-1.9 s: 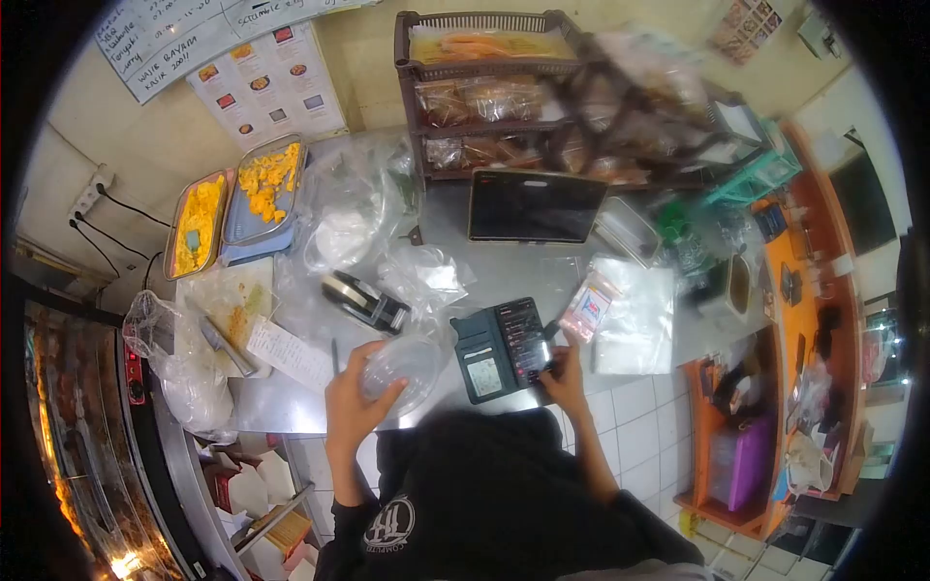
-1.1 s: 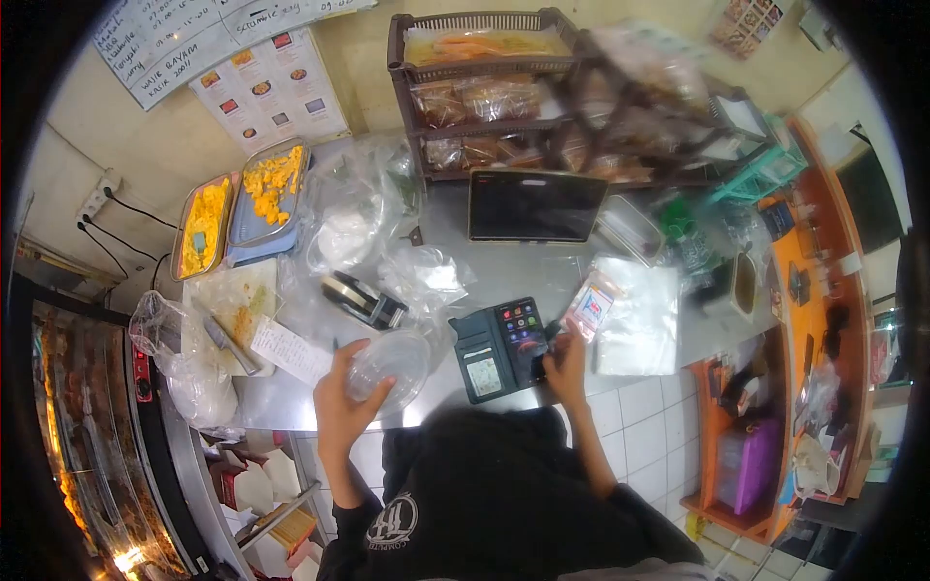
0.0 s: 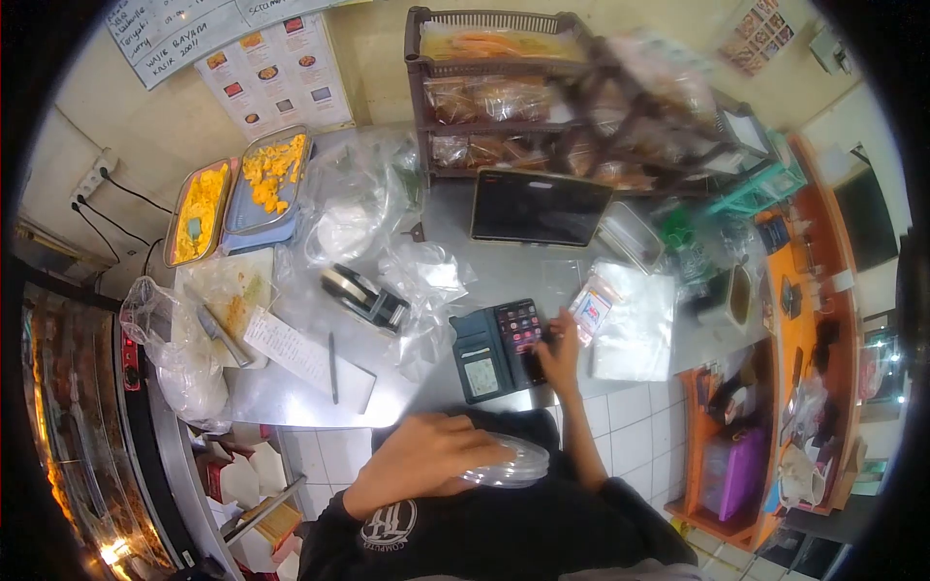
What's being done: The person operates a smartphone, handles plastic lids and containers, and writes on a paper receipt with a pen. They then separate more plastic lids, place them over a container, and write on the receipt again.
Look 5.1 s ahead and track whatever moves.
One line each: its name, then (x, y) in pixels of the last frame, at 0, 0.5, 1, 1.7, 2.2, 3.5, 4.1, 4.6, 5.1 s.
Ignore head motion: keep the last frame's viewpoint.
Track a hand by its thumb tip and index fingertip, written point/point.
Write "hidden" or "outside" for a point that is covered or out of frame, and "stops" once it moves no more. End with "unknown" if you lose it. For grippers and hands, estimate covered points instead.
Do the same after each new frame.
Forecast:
right hand: (534, 346)/(559, 309) (527, 339)/(554, 305) (551, 333)/(549, 306) (530, 332)/(542, 301) (536, 327)/(544, 301) (543, 328)/(543, 305) (544, 328)/(543, 303) (537, 327)/(541, 306) (547, 328)/(543, 305)

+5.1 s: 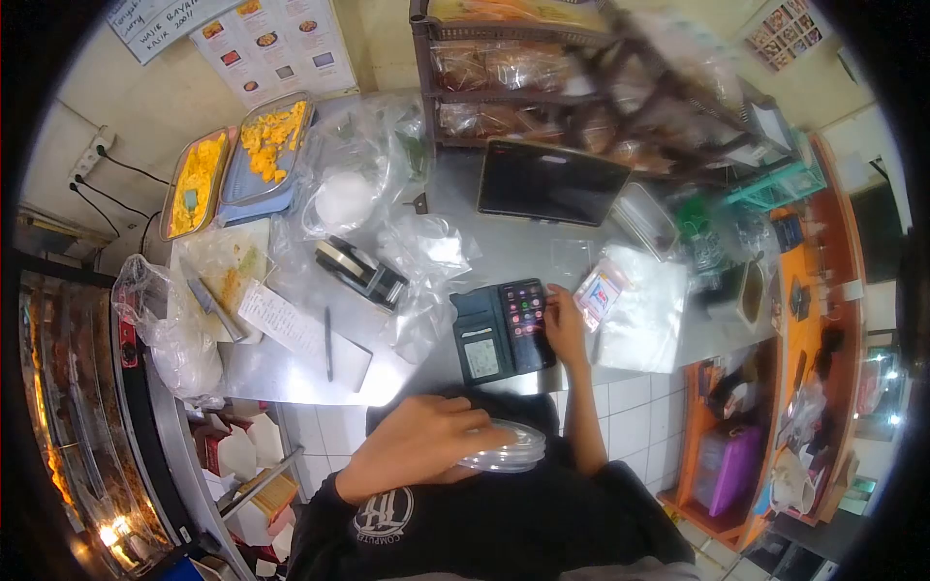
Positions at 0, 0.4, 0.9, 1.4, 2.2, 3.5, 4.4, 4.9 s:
stack of clear round plastic lids: (498, 446) (497, 448) (497, 453) (499, 457) (500, 456) (425, 344) (414, 383) (428, 401)
left hand: (474, 464)/(510, 436) (475, 465)/(509, 438) (468, 467)/(510, 442) (469, 470)/(512, 447) (473, 471)/(511, 445) (466, 390)/(355, 295) (430, 387)/(343, 333) (449, 424)/(340, 398)
right hand: (552, 311)/(550, 287) (550, 309)/(543, 285) (554, 311)/(564, 283) (556, 318)/(566, 294) (533, 327)/(555, 295) (454, 363)/(468, 299) (484, 406)/(473, 335) (510, 419)/(480, 354)

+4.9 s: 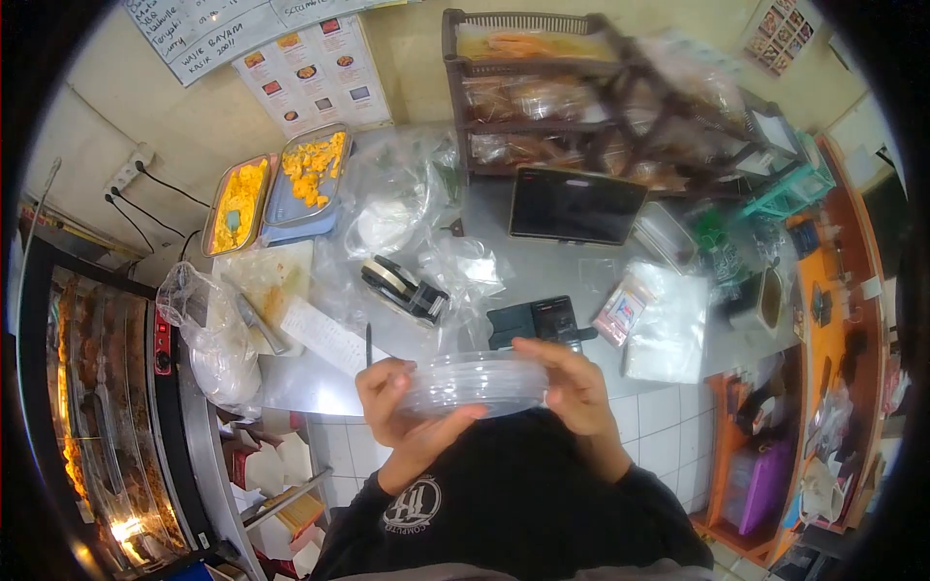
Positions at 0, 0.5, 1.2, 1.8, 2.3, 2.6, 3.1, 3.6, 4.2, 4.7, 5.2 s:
stack of clear round plastic lids: (474, 385) (474, 395) (492, 351) (506, 308) (516, 304) (531, 303) (539, 322) (512, 307) (498, 328) (511, 347) (528, 357)
clear round plastic lid: hidden hidden hidden (394, 347) (406, 328) (448, 322) (539, 325) hidden hidden hidden hidden
left hand: (491, 411)/(397, 377) (498, 421)/(403, 402) (461, 355)/(421, 322) (377, 333)/(400, 326) (373, 327)/(402, 330) (400, 339)/(419, 333) (515, 377)/(486, 351) (488, 359)/(453, 338) (467, 354)/(433, 315) (485, 356)/(468, 330) (487, 377)/(494, 347)
right hand: (547, 399)/(519, 344) (543, 414)/(516, 353) (559, 316)/(536, 299) (538, 332)/(549, 299) (542, 331)/(555, 306) (529, 339)/(549, 303) (548, 335)/(546, 313) (581, 331)/(534, 313) (534, 339)/(542, 301) (532, 346)/(558, 312) (568, 336)/(577, 340)

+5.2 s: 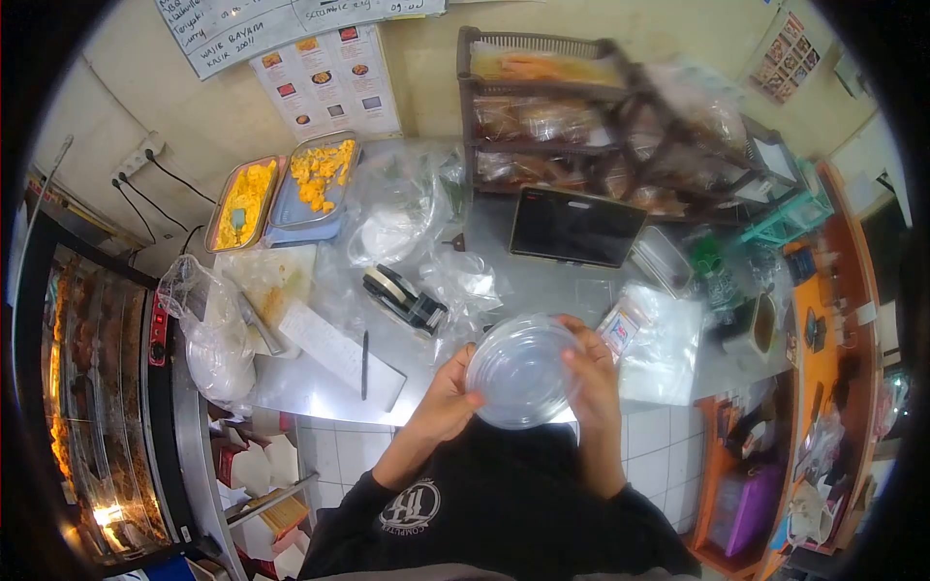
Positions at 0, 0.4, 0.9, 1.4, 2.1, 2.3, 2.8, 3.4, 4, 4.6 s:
stack of clear round plastic lids: (523, 370) (496, 426) (509, 435) (507, 434) (505, 371) (501, 367) (514, 388) (519, 388) (515, 397) (506, 405)
clear round plastic lid: hidden (526, 360) (569, 349) (555, 352) hidden hidden hidden hidden hidden hidden
left hand: (483, 387)/(490, 359) (463, 365)/(483, 330) (458, 441)/(516, 384) (505, 455)/(508, 387) (482, 380)/(464, 335) (494, 396)/(473, 341) (497, 403)/(482, 371) (498, 413)/(507, 397) (500, 430)/(515, 422) (510, 445)/(522, 441)
right hand: (563, 352)/(571, 356) (564, 341)/(534, 328) (611, 363)/(587, 352) (588, 367)/(569, 360) (489, 412)/(505, 414) (481, 411)/(503, 406) (530, 374)/(543, 348) (515, 407)/(530, 394) (518, 421)/(536, 411) (519, 427)/(540, 423)

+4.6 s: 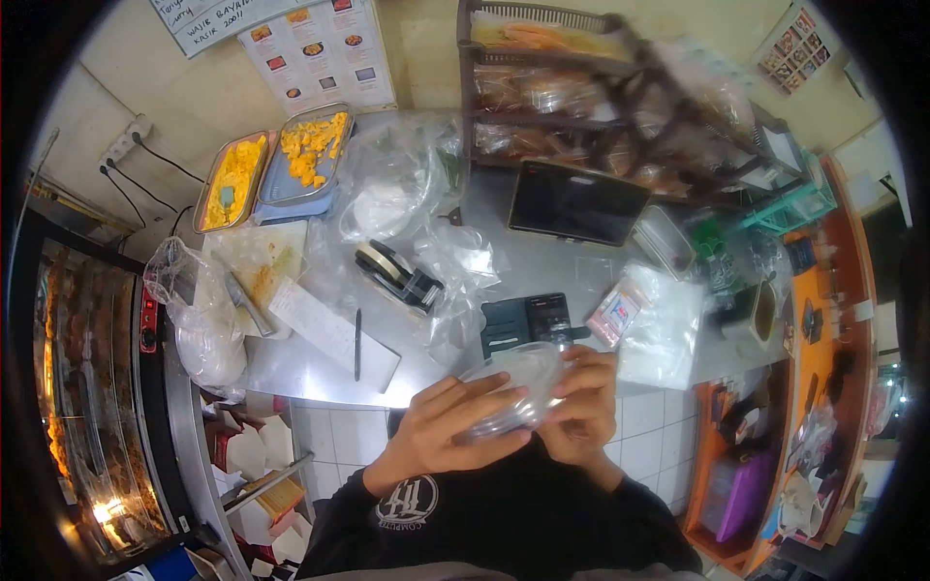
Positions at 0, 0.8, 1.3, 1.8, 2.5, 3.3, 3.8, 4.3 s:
stack of clear round plastic lids: (509, 392) (512, 394) (516, 393) (517, 395) (521, 399) (475, 337) (498, 375) (500, 384)
left hand: (513, 434)/(527, 432) (513, 435)/(527, 436) (504, 427)/(530, 418) (505, 433)/(528, 425) (507, 430)/(524, 420) (447, 349)/(402, 314) (485, 375)/(443, 348) unknown
right hand: (523, 415)/(545, 413) (529, 419)/(546, 423) (528, 422)/(543, 427) (530, 421)/(543, 436) (533, 427)/(545, 440) (527, 382)/(550, 324) (552, 384)/(567, 379) (555, 399)/(570, 403)

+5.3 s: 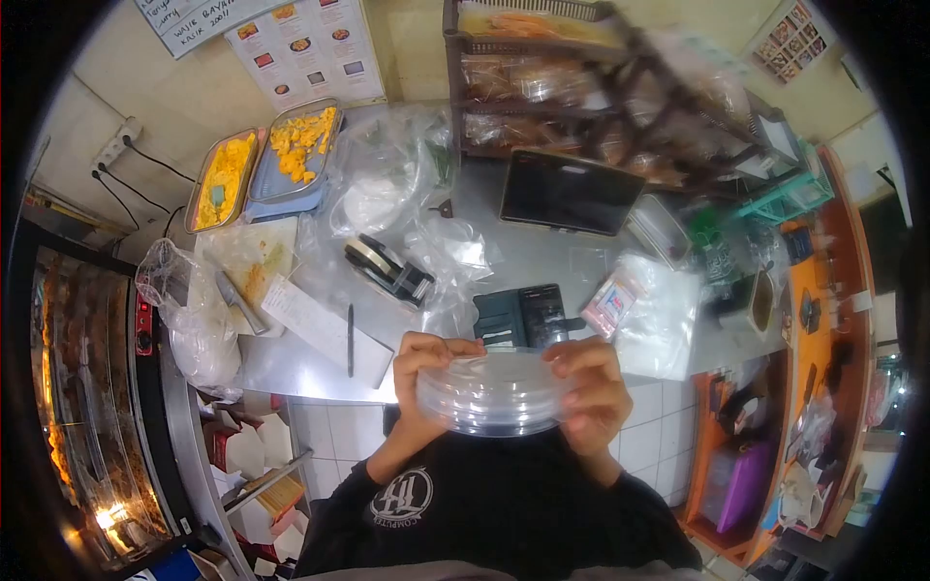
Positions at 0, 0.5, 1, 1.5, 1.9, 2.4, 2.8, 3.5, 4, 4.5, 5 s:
stack of clear round plastic lids: (493, 392) (493, 395) (497, 352) (429, 333) (359, 310) (289, 316) (282, 325) (195, 354) (257, 270) (292, 244) (292, 244)
plastic bag of clear containers: (205, 347) (205, 347) (205, 347) (205, 347) (205, 347) (205, 347) (205, 347) (205, 347) (205, 347) (205, 347) (185, 343)
left hand: (490, 387)/(444, 357) (490, 392)/(445, 362) (478, 373)/(462, 323) (393, 329)/(392, 320) (313, 321)/(318, 308) (247, 343)/(252, 326) (253, 356)/(248, 335) (206, 381)/(170, 377) (266, 299)/(260, 266) (293, 305)/(284, 263) (217, 369)/(168, 357)
right hand: (567, 425)/(562, 398) (566, 432)/(563, 403) (518, 369)/(543, 300) (532, 332)/(534, 303) (567, 332)/(577, 316) (558, 344)/(577, 314) (568, 344)/(583, 315) (532, 336)/(537, 316) (313, 330)/(311, 309) (266, 278)/(264, 267) (191, 330)/(198, 313)

